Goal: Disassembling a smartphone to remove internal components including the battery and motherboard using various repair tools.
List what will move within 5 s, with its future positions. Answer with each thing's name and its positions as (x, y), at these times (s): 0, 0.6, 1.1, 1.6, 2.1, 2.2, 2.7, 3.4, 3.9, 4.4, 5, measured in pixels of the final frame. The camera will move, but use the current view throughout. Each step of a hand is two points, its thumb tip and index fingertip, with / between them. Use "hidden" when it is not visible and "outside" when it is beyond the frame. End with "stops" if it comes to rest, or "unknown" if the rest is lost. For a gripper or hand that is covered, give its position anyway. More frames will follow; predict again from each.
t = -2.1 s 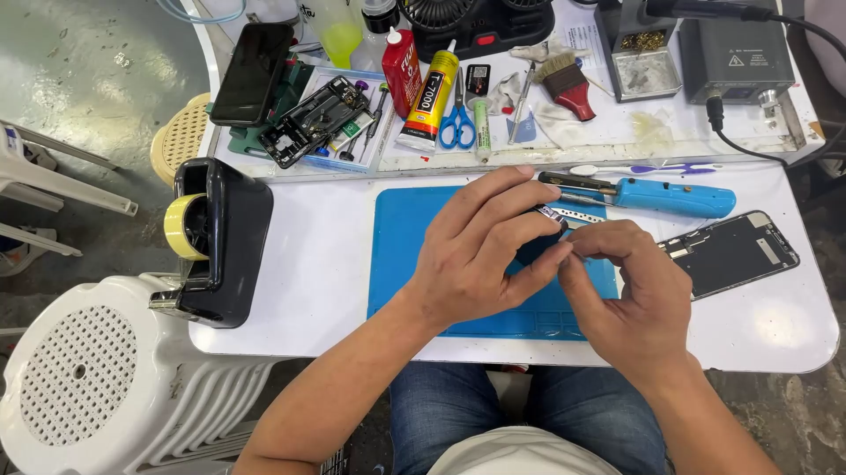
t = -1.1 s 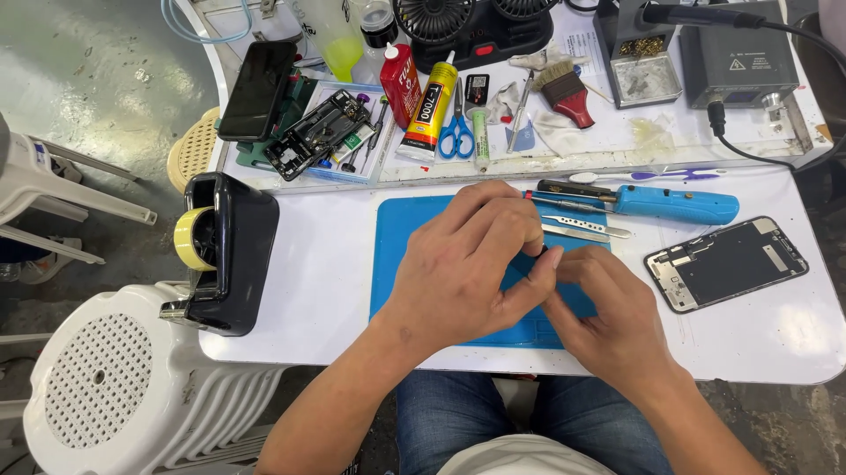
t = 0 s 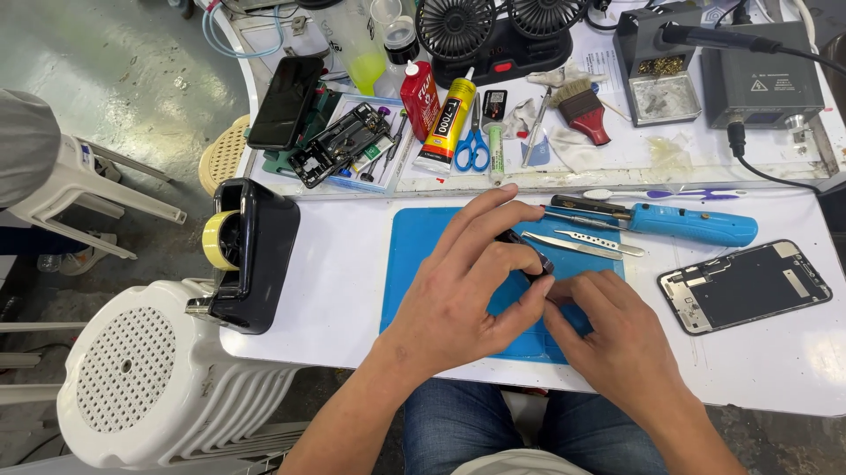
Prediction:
dark purple smartphone body: (526, 253) (529, 256) (543, 248) (538, 222) (483, 217) (481, 227) (471, 267) (470, 269) (461, 275) (470, 278) (476, 267)
black phone screen panel: hidden hidden hidden hidden hidden hidden hidden hidden (478, 271) (491, 274) (497, 265)
clear round plastic pry pick with purple mark: hidden hidden hidden (596, 245) (504, 183) (502, 179) (519, 281) (499, 290) (499, 300) (500, 305) (509, 299)
left hand: (549, 279)/(534, 268) (544, 275)/(539, 258) (552, 269)/(559, 250) (530, 253)/(546, 233) (505, 262)/(494, 194) (506, 266)/(489, 197) (500, 297)/(471, 245) (491, 302)/(463, 251) (485, 307)/(459, 261) (489, 312)/(460, 269) (499, 296)/(478, 258)
right hand: (544, 304)/(556, 308) (554, 299)/(560, 292) (554, 300)/(554, 292) (600, 249)/(596, 246) (517, 184)/(514, 194) (506, 186)/(506, 196) (534, 290)/(526, 273) (514, 302)/(507, 285) (505, 312)/(505, 301) (509, 315)/(509, 307) (520, 309)/(519, 300)

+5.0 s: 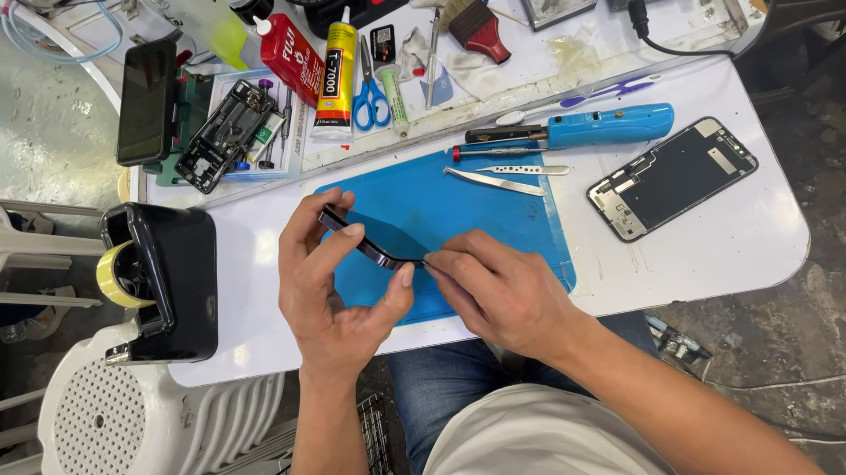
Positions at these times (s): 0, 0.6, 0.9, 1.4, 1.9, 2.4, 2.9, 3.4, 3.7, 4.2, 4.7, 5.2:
dark purple smartphone body: (373, 240) (372, 244) (366, 248) (358, 263) (356, 294) (362, 293) (350, 290) (350, 290) (355, 285) (290, 280) (350, 243) (423, 261)
black phone screen panel: (386, 235) (390, 239) (387, 238) (373, 249) (352, 294) (337, 279) (281, 249) stops
black L-shaped phone battery: hidden hidden hidden hidden hidden (356, 307) (345, 303) (345, 303) (358, 297) (356, 276) (355, 253) (437, 264)
clear round plastic pry pick with purple mark: (423, 263) (435, 263) (435, 263) (435, 262) (435, 274) (430, 274) (431, 276) (433, 276) (431, 277) (436, 272) (455, 251) hidden
left hand: (403, 265)/(359, 234) (397, 273)/(354, 239) (393, 277)/(352, 236) (370, 295)/(332, 253) (348, 347)/(288, 282) (300, 324)/(305, 296) (251, 281)/(247, 256) (245, 277)/(235, 253) (377, 320)/(328, 261) (238, 294)/(334, 237) (365, 267)/(331, 203) (408, 286)/(386, 215)
right hand: (436, 270)/(433, 260) (444, 274)/(449, 270) (437, 271)/(449, 272) (440, 268)/(454, 276) (440, 281)/(438, 275) (438, 284)/(440, 280) (440, 283)/(442, 280) (442, 283)/(443, 279) (440, 286)/(439, 280) (442, 280)/(442, 276) (460, 261)/(456, 217) (438, 261)/(435, 264)

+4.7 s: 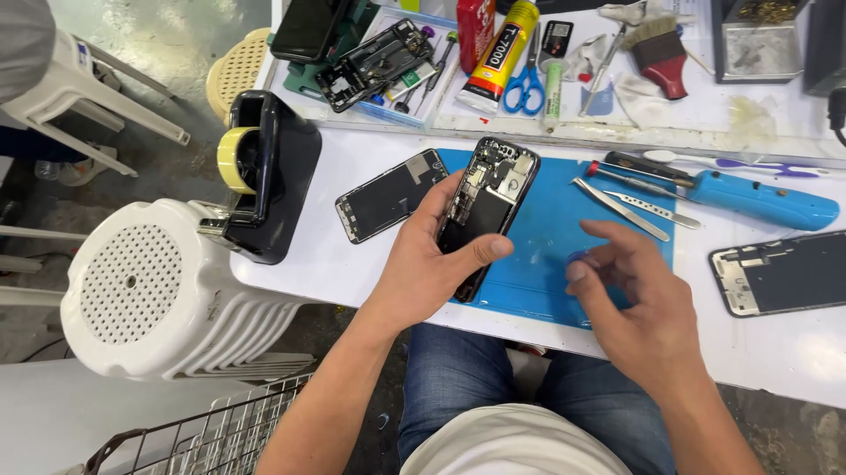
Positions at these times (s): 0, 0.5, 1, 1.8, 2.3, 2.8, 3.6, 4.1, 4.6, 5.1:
dark purple smartphone body: (484, 211) (559, 254) (584, 271) (556, 256) (538, 234) (542, 230) (355, 198) (374, 190) stops
black L-shaped phone battery: (481, 222) (566, 263) (579, 290) (556, 278) (536, 252) (552, 253) (596, 274) (584, 286) (651, 112) (656, 114)
left hand: (506, 238)/(472, 167) (552, 272)/(540, 199) (543, 316)/(544, 262) (521, 305)/(519, 254) (508, 278)/(505, 230) (510, 276)/(506, 224) (378, 240)/(318, 197) (416, 237)/(396, 199) (622, 116)/(639, 106) (617, 117)/(652, 92)
right hand: (580, 269)/(589, 227) (571, 261)/(556, 263) (618, 266)/(587, 270) (639, 271)/(650, 244) (590, 242)/(581, 240) (557, 251)/(578, 235) (629, 317)/(648, 321) (627, 312)/(620, 320) (729, 130)/(713, 101) (673, 119)/(688, 93)

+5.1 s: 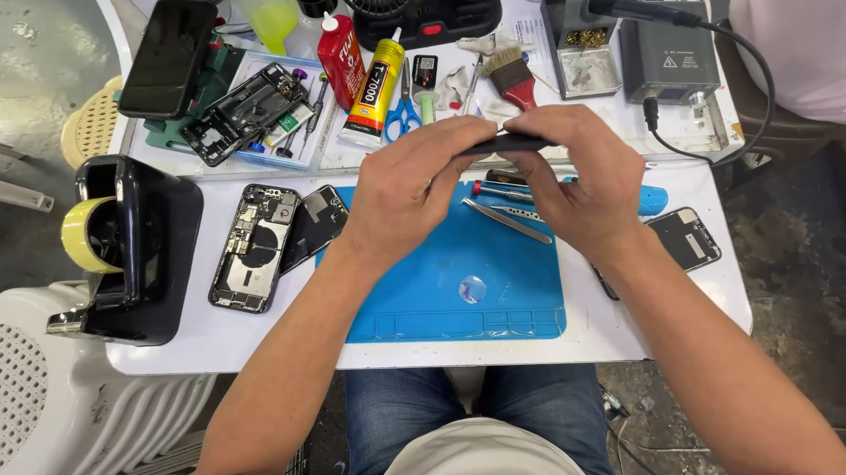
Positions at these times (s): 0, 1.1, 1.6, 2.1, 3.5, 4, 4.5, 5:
black L-shaped phone battery: (500, 144) (493, 161) (492, 153) (505, 149) (482, 138) stops
left hand: (469, 150)/(489, 127) (449, 168)/(481, 144) (465, 160)/(453, 113) (471, 164)/(479, 134) (460, 145)/(468, 123) (466, 150)/(479, 133) (461, 144)/(466, 126) (465, 147)/(467, 137)
right hand: (514, 147)/(519, 125) (516, 154)/(515, 147) (529, 150)/(526, 143) (524, 146)/(527, 135) (524, 139)/(520, 140) (532, 136)/(524, 151) (526, 144)/(516, 138) (533, 136)/(520, 127)

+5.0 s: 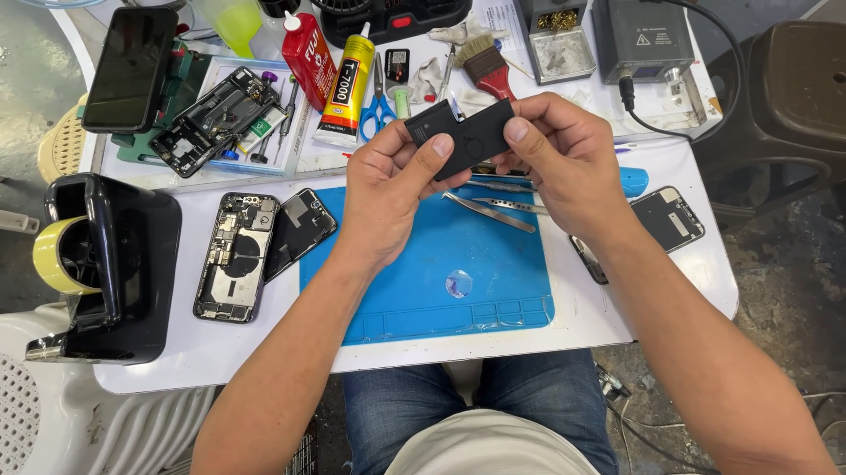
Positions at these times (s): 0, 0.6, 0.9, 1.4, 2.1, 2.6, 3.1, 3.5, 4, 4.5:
black L-shaped phone battery: (460, 137) (479, 141) (472, 147) (483, 168) (478, 163) (471, 159) (475, 159) (467, 151) (473, 160) (468, 165)
left hand: (445, 143)/(447, 132) (437, 141)/(431, 92) (452, 153)/(454, 127) (468, 161)/(474, 141) (452, 159)/(462, 151) (456, 146)/(462, 130) (447, 146)/(457, 132) (427, 139)/(438, 125) (455, 159)/(463, 138) (451, 154)/(461, 141)
right hand: (513, 127)/(500, 118) (510, 129)/(504, 134) (507, 133)/(497, 121) (503, 140)/(501, 137) (497, 145)/(499, 135) (500, 151)/(488, 134) (504, 134)/(491, 134) (488, 153)/(500, 123) (500, 149)/(509, 135) (501, 148)/(504, 136)

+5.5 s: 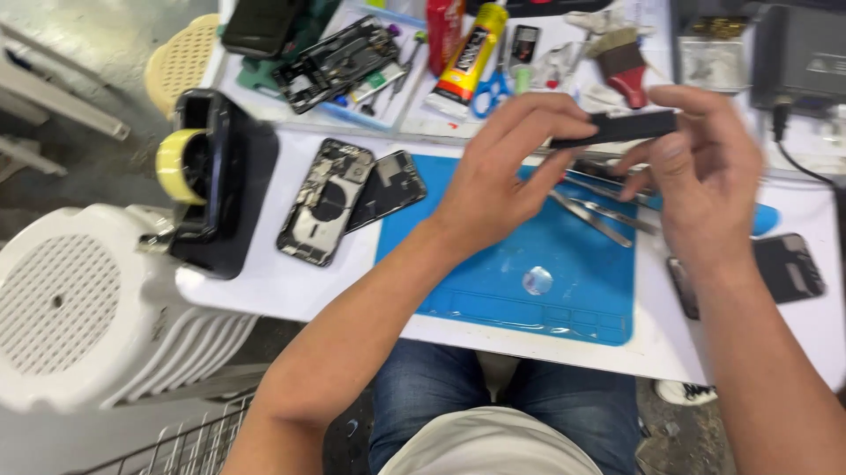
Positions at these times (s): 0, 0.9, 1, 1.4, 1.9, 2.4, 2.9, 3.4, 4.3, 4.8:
dark purple smartphone body: (325, 202) (325, 202) (325, 202) (325, 202) (325, 202) (327, 194) (290, 213) (303, 277) (500, 247) (516, 238)
black L-shaped phone battery: (619, 129) (603, 127) (601, 127) (601, 121) (581, 130) (596, 128) (510, 197) (330, 194) (329, 182) (329, 182)
left hand: (575, 147)/(590, 132) (567, 140)/(582, 120) (566, 138)/(581, 121) (563, 134)/(554, 154) (560, 131)/(522, 161) (351, 236)/(290, 181) (324, 257)/(258, 202) (335, 323)/(286, 259) (494, 269)/(510, 217) (518, 244)/(541, 202)
right hand: (664, 147)/(652, 99) (644, 138)/(639, 138) (646, 142)/(636, 140) (645, 136)/(637, 132) (577, 171)/(610, 125) (587, 172)/(621, 134) (514, 233)/(524, 189) (343, 210)/(337, 174) (530, 248)/(537, 237) (550, 238)/(554, 229)

